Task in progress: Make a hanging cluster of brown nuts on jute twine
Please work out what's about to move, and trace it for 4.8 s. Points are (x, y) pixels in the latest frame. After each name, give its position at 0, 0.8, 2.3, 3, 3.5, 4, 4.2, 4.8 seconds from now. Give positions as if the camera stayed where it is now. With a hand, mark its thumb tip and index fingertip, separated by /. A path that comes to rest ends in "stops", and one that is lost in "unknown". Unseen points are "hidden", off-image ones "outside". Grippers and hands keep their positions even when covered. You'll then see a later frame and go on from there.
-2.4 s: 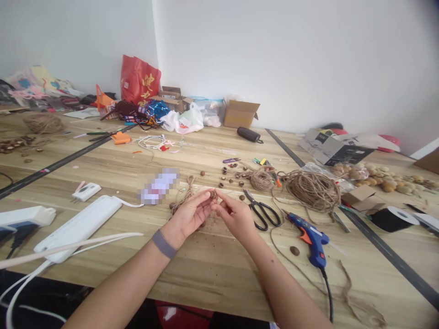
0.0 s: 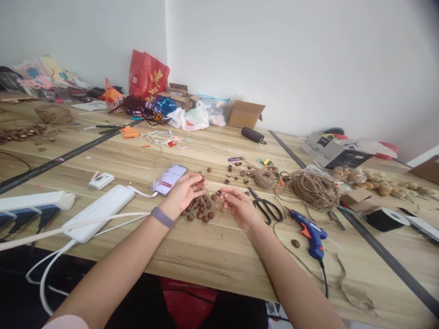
small dark nut shell piece: (203, 178) (208, 184) (210, 186) (219, 192) (220, 192) (218, 195) stops
left hand: (202, 178)/(199, 177) (207, 182)/(204, 181) (209, 184)/(207, 182) (218, 193)/(217, 184) (220, 193)/(220, 187) (217, 197)/(218, 191) stops
right hand: (223, 195)/(221, 190) (214, 206)/(210, 197) (215, 194)/(220, 198) (225, 192)/(225, 188) (224, 192)/(224, 189) (221, 194)/(223, 193) stops

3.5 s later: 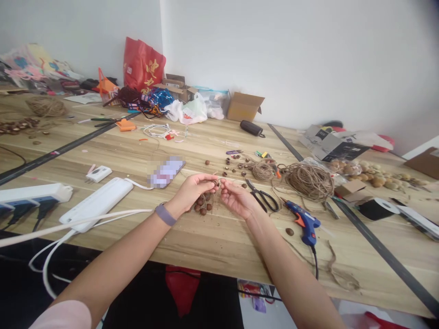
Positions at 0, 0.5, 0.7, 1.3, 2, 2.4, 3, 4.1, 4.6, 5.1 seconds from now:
blue hot glue gun: (306, 220) (306, 220) (306, 220) (306, 220) (306, 220) (306, 220) (306, 220) (328, 222) (351, 213) (329, 210)
loose strand of jute twine: (285, 240) (285, 240) (285, 240) (285, 240) (285, 240) (285, 240) (285, 240) (285, 240) (285, 240) (295, 230)
left hand: (217, 185)/(218, 179) (214, 188)/(216, 183) (213, 190)/(216, 184) (213, 191)/(218, 185) (214, 186)/(216, 186) (213, 191)/(216, 189) (212, 192)/(214, 190) (209, 190)/(212, 188) (210, 186)/(213, 186) (284, 217)/(279, 215)
right hand: (221, 184)/(222, 180) (219, 185)/(220, 184) (218, 186)/(219, 185) (217, 185)/(221, 185) (216, 187)/(219, 186) (214, 187)/(217, 187) (212, 189)/(216, 188) (324, 232)/(325, 238) (325, 224)/(337, 231) (324, 219)/(321, 231)

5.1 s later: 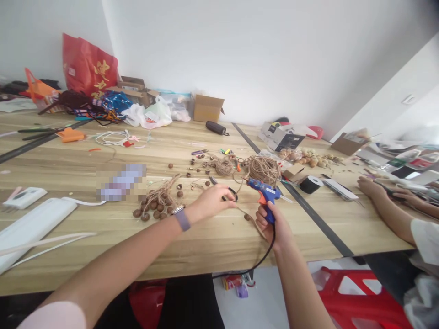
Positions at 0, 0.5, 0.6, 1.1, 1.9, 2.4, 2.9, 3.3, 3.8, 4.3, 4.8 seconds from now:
blue hot glue gun: (266, 193) (289, 189) (276, 187) (200, 177) (197, 184) (209, 183) (209, 178) (207, 177) (207, 178) (207, 179) (196, 175)
small dark nut shell piece: hidden hidden hidden (180, 176) (174, 185) (165, 182) (157, 180) (151, 179) (158, 181) (166, 183) (164, 179)
left hand: (236, 206)/(234, 205) (240, 200)/(235, 200) (232, 200)/(228, 201) (181, 175)/(182, 177) (177, 176)/(173, 182) (158, 174)/(153, 180) (155, 169)/(150, 176) (158, 178)/(164, 178) (160, 183)/(165, 181) (169, 188)/(176, 178) (165, 181)/(169, 176)
right hand: (265, 201)/(266, 211) (285, 200)/(282, 197) (271, 196)/(268, 192) (206, 182)/(201, 185) (203, 192)/(199, 195) (198, 194)/(198, 193) (200, 189)/(203, 187) (201, 187)/(202, 185) (202, 187)/(203, 187) (204, 187)/(203, 184) (195, 182)/(195, 186)

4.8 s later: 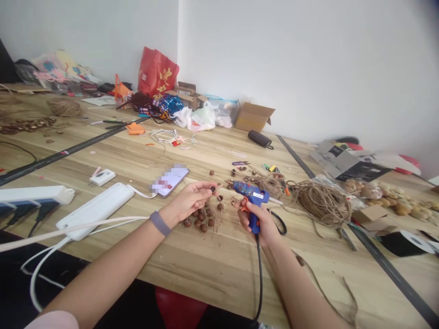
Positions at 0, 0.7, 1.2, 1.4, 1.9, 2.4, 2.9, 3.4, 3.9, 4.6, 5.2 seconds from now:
blue hot glue gun: (252, 196) (251, 204) (253, 198) (254, 197) (254, 199) (255, 202) (254, 204) (253, 204) (256, 201) (254, 207) (251, 210)
small dark nut shell piece: (213, 189) (214, 191) (210, 188) (209, 188) (211, 188) (228, 212) (229, 213) (230, 214) (230, 215) (215, 189) (217, 193)
left hand: (215, 192)/(217, 186) (218, 193)/(215, 190) (214, 188)/(210, 190) (213, 187)/(209, 190) (215, 186)/(212, 188) (231, 209)/(232, 214) (237, 228)/(235, 223) (239, 232)/(236, 228) (234, 214)/(231, 215) (218, 193)/(214, 187) (220, 195)/(215, 190)
right hand: (246, 202)/(243, 205) (242, 208)/(240, 219) (248, 219)/(245, 198) (247, 221)/(246, 199) (250, 206)/(243, 205) (253, 209)/(247, 211) (252, 209)/(245, 215) (253, 210)/(244, 215) (253, 206)/(246, 210) (241, 212)/(241, 217) (236, 213)/(238, 221)

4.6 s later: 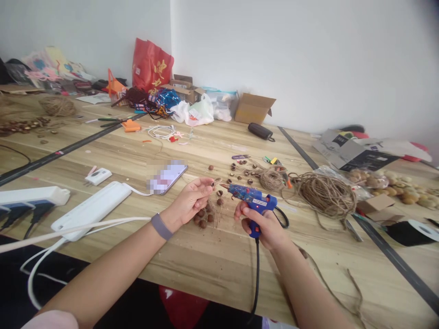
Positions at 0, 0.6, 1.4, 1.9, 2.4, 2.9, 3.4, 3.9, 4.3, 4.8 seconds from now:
right hand: (241, 207)/(241, 212) (236, 208)/(238, 217) (232, 210)/(240, 221) stops

